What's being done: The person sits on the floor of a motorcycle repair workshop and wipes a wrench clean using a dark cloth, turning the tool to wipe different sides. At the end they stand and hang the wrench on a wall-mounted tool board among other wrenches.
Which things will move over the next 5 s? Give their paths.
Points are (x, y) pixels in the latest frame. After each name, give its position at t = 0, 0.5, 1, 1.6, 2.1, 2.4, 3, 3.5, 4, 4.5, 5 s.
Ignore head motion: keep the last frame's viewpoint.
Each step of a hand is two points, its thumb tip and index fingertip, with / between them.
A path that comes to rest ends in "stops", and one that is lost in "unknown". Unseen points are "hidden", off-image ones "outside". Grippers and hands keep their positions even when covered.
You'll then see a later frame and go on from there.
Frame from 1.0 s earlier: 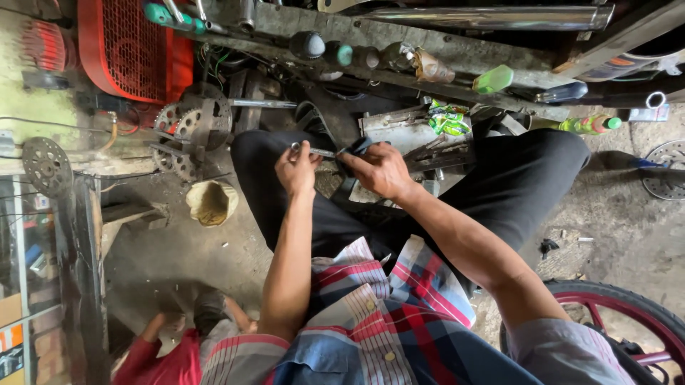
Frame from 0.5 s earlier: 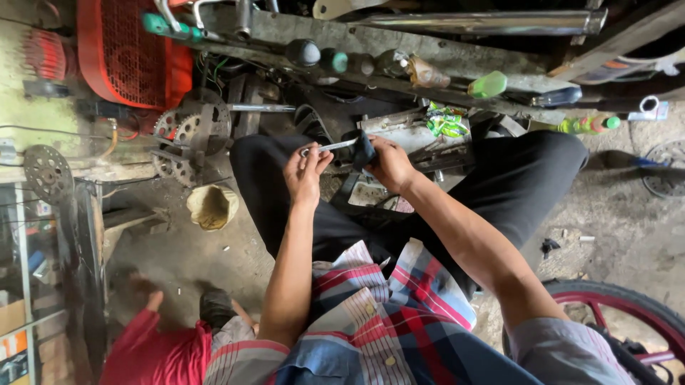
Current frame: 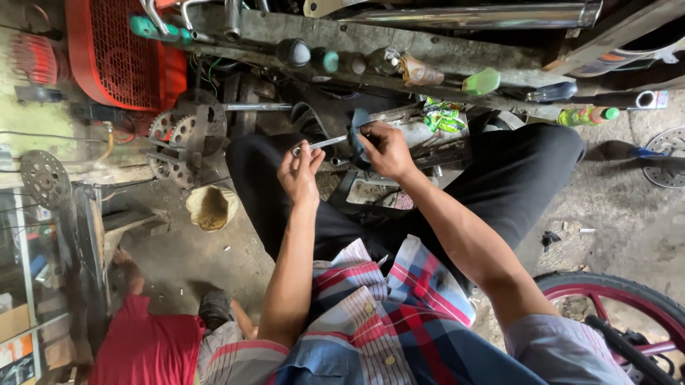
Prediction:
silver combination wrench: (326, 143) (324, 154) (334, 143) (318, 147) (318, 153) (314, 151) (342, 142) (354, 145) (363, 146) (326, 142) (325, 152)
dark blue-grey cloth: (359, 134) (349, 148) (361, 146) (352, 148) (351, 129) (341, 152) (359, 143) (367, 142) (375, 134) (362, 146) (356, 156)
left hand: (306, 146)/(308, 145) (304, 156)/(306, 156) (318, 151)/(321, 152) (296, 149)/(298, 143) (301, 150)/(302, 144) (296, 144)/(297, 139) (336, 158)/(336, 156) (356, 165)/(354, 164) (360, 170)/(359, 163) (291, 141)/(288, 138) (315, 132)/(309, 128)
right hand: (358, 137)/(360, 133) (351, 153)/(353, 143) (366, 132)/(361, 126) (352, 142)/(350, 148) (345, 151)/(340, 148) (343, 154)/(337, 151) (360, 131)/(350, 133) (364, 124)/(355, 131) (376, 111)/(368, 113) (360, 135)/(358, 140) (351, 164)/(346, 160)

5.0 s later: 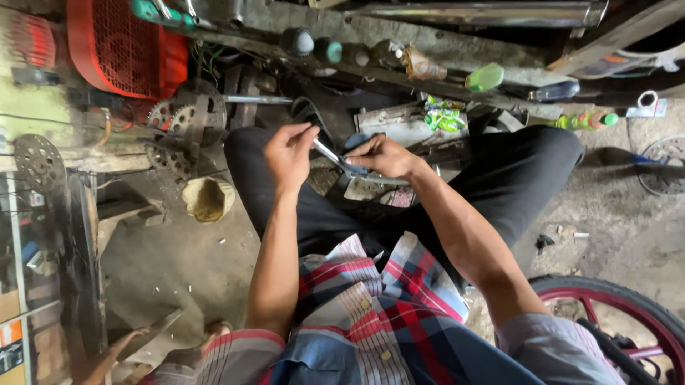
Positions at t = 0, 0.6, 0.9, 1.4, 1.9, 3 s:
silver combination wrench: (324, 150) (328, 158) (336, 136) (359, 158) (345, 170) (321, 144)
dark blue-grey cloth: (355, 154) (351, 173) (350, 163) (368, 143) (373, 147) outside
left hand: (315, 130)/(309, 125) (319, 131)/(314, 127) (332, 162)/(331, 161) (356, 185)/(353, 186) (328, 188)/(328, 187) (318, 161)/(325, 163)
right hand: (350, 162)/(345, 159) (346, 178)/(342, 174) (346, 161)/(343, 161) (367, 129)/(361, 135) (371, 137)/(369, 141) outside

